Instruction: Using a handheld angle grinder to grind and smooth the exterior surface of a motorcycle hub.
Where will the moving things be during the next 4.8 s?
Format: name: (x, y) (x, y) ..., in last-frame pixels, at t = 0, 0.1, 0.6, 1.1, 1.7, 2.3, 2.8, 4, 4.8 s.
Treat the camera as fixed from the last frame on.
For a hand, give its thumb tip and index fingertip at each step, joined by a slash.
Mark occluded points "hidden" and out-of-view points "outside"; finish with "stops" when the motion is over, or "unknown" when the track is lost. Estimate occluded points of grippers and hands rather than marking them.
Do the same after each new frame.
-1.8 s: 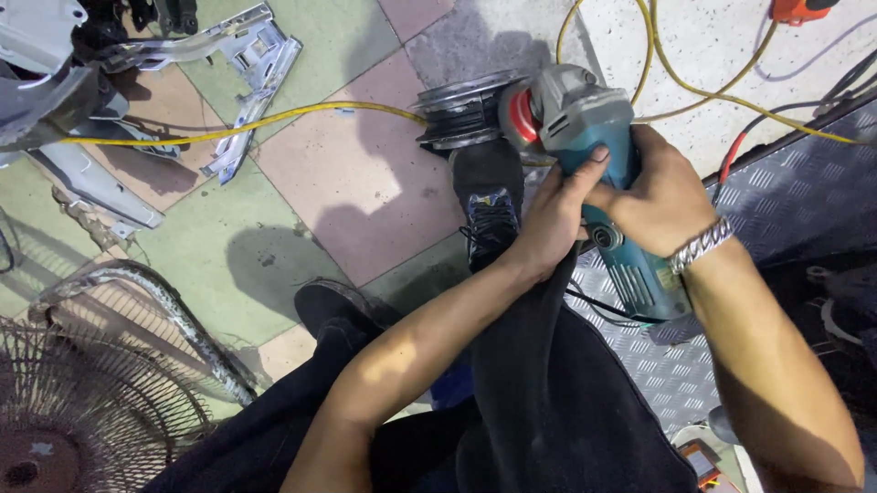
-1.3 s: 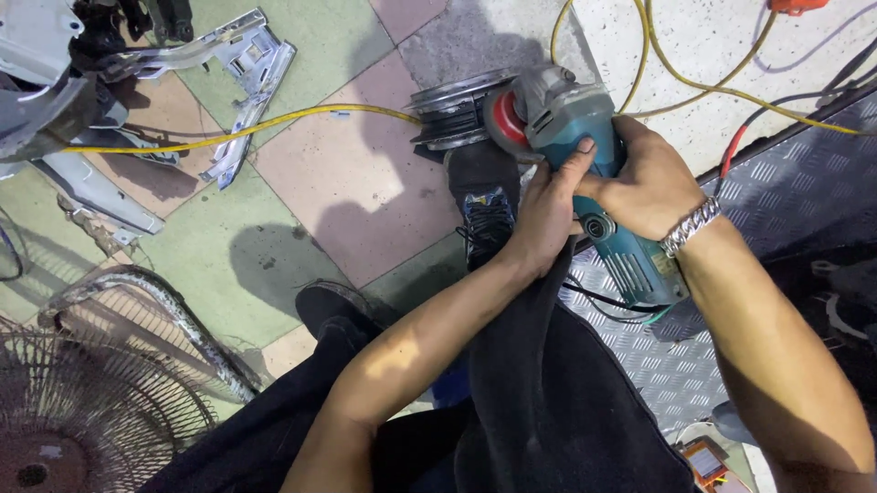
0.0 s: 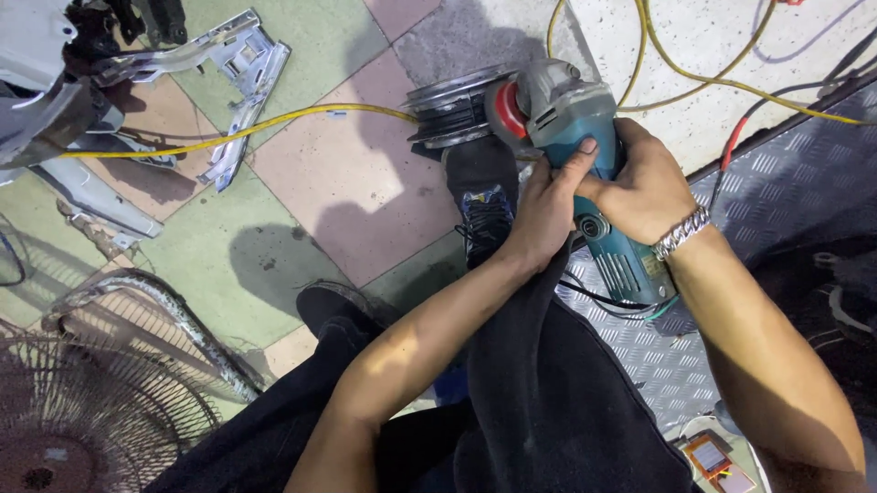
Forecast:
teal angle grinder with red wire brush: (589, 173) (589, 172) (588, 173) (583, 178) (582, 176) (592, 177) (594, 170) (592, 163) (564, 152)
left hand: (605, 140)/(575, 148) (603, 135)/(575, 142) (606, 143)/(574, 142) (592, 153)/(576, 151) (587, 148)/(563, 142) (603, 148)/(579, 143) (618, 131)/(585, 141) (592, 136)/(592, 130) (537, 146)/(565, 144)
right hand: (569, 171)/(597, 145) (569, 166)/(596, 146) (575, 166)/(597, 144) (571, 172)/(592, 147) (573, 178)/(599, 139) (579, 168)/(601, 148) (572, 160)/(598, 144) (577, 163)/(602, 123) (558, 176)/(587, 136)

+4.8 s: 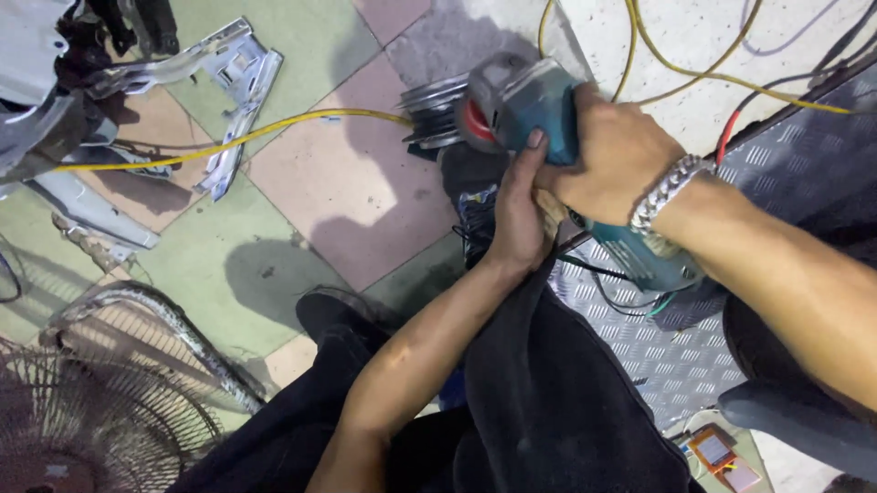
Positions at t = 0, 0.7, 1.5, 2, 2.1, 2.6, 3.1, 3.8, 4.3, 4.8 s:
teal angle grinder with red wire brush: (562, 148) (586, 153) (600, 165) (601, 169) (600, 168) (606, 168) (626, 174) (622, 182) (587, 151) (566, 150)
left hand: (534, 143)/(563, 140) (579, 134)/(589, 129) (628, 142)/(608, 138) (635, 139)/(599, 151) (632, 141)/(599, 152) (634, 138)/(589, 144) (581, 142)/(554, 143) (441, 117)/(445, 79) (587, 162)/(585, 165) (581, 152)/(582, 163)
right hand: (556, 172)/(585, 131) (575, 169)/(601, 134) (587, 158)/(611, 133) (597, 148)/(608, 151) (600, 146)/(608, 151) (594, 156)/(607, 150) (607, 176)/(630, 151) (600, 194)/(625, 159) (569, 161)/(601, 124) (570, 157)/(593, 120)

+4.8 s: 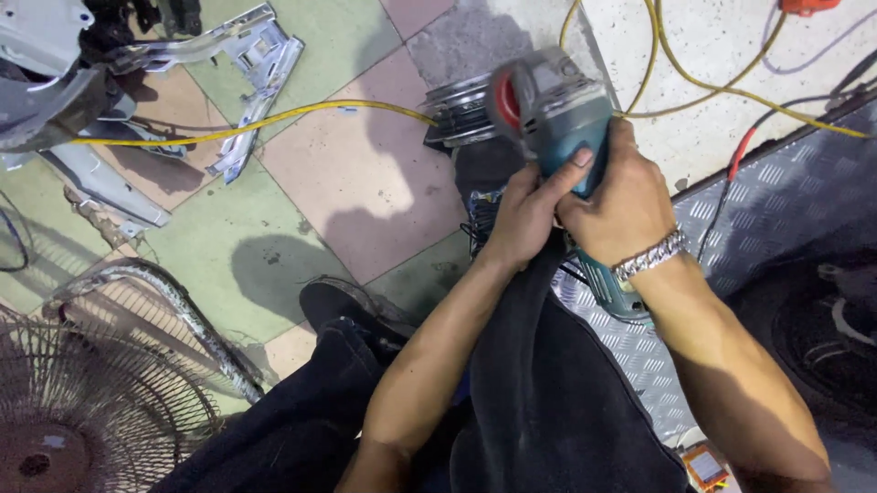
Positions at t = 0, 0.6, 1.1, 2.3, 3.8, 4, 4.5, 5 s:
teal angle grinder with red wire brush: (573, 156) (551, 152) (605, 161) (584, 159) (589, 201) (527, 211) (533, 231) (776, 40)
left hand: (589, 159)/(587, 171) (569, 156)/(571, 170) (656, 146)/(622, 167) (591, 149)/(605, 154) (622, 222)/(601, 184) (532, 192)/(511, 171) (571, 279)/(510, 155) (859, 135)/(756, 72)
right hand: (578, 164)/(602, 128) (554, 185)/(584, 128) (613, 159)/(627, 137) (586, 179)/(606, 131) (571, 320)/(602, 245) (540, 323)/(585, 218) (535, 391)/(633, 255) (678, 125)/(839, 31)

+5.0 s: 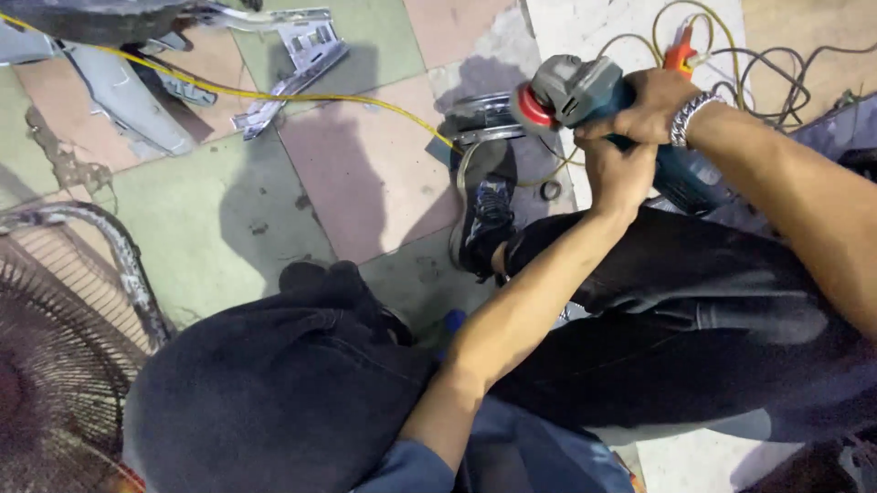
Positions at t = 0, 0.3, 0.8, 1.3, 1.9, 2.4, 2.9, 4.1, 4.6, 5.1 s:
teal angle grinder with red wire brush: (614, 110) (587, 124) (572, 120) (589, 119) (592, 116) (586, 116) (580, 116) (626, 65) (647, 85) (664, 109)
round metal motorcycle hub: (488, 119) (488, 119) (488, 119) (488, 119) (488, 119) (488, 119) (488, 119) (499, 109) (523, 122) (520, 120)
left hand: (648, 138)/(606, 127) (631, 147)/(590, 144) (611, 154)/(576, 152) (625, 156)/(590, 147) (632, 148)/(594, 141) (621, 153)/(587, 146) (612, 156)/(579, 145) (492, 135)/(479, 81) (491, 144)/(499, 86) (486, 142)/(500, 87)
right hand: (582, 140)/(629, 119) (569, 144)/(596, 123) (553, 146)/(581, 130) (568, 145)/(603, 131) (572, 141)/(606, 127) (568, 142)/(602, 126) (562, 144)/(597, 126) (602, 63)/(644, 56) (616, 79)/(669, 75) (629, 94)/(683, 99)

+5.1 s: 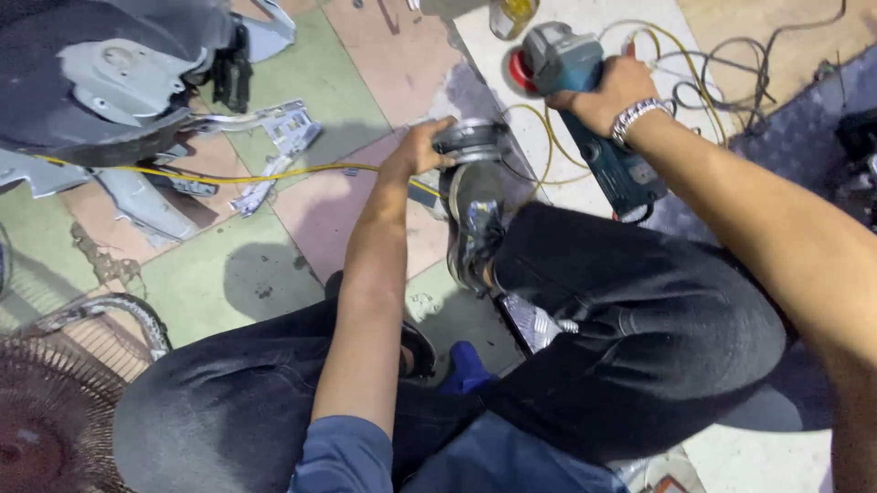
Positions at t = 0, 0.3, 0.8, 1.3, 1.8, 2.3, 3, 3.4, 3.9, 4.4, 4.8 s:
teal angle grinder with red wire brush: (586, 104) (573, 109) (548, 130) (538, 133) (528, 132) (526, 125) (528, 116) (532, 128) (533, 128) (501, 131) (521, 124)
round metal motorcycle hub: (470, 141) (469, 143) (443, 131) stops
left hand: (450, 167)/(452, 118) (444, 172)/(451, 123) (526, 122)/(555, 143) (523, 119)/(536, 135) (513, 119)/(523, 135) (513, 119)/(522, 135) (516, 109)/(528, 124) (520, 117)/(533, 132) (518, 118)/(529, 135) (481, 129)/(499, 136) (507, 114)/(524, 130)
right hand: (551, 98)/(603, 92) (539, 107)/(583, 98) (541, 139)/(561, 122) (530, 141)/(551, 128) (525, 139)/(544, 127) (523, 132)/(544, 120) (522, 122)/(546, 109) (536, 137)/(556, 119) (527, 133)/(549, 119) (492, 149)/(515, 125) (515, 132)/(543, 116)

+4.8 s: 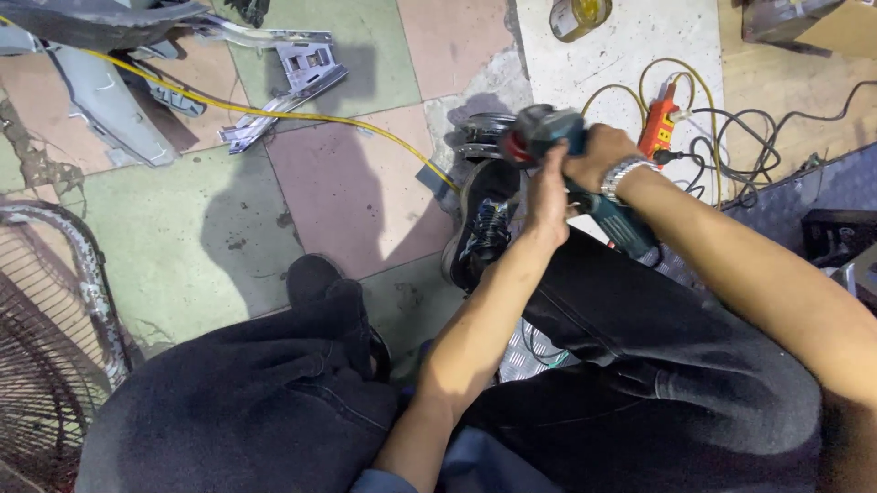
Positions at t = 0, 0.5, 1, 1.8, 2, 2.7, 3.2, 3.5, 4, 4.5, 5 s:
teal angle grinder with red wire brush: (570, 153) (590, 177) (590, 179) (587, 170) (584, 171) (572, 165) (560, 163) (571, 160) (590, 156) (580, 151) (571, 144)
left hand: (564, 140)/(569, 160) (605, 168)/(586, 188) (603, 178)/(583, 194) (596, 174)/(581, 186) (590, 176)/(579, 190) (580, 170)/(571, 182) (563, 174)/(565, 191) (570, 160)/(565, 171) (581, 150)/(587, 170) (577, 153)/(581, 171) (571, 149)/(575, 164)
right hand: (561, 159)/(590, 151) (590, 177)/(598, 181) (587, 187)/(598, 189) (581, 185)/(595, 184) (579, 184)/(594, 183) (567, 184)/(584, 175) (561, 187)/(576, 161) (566, 180)/(591, 144) (589, 172)/(604, 144) (579, 170)/(598, 143) (564, 160)/(584, 135)

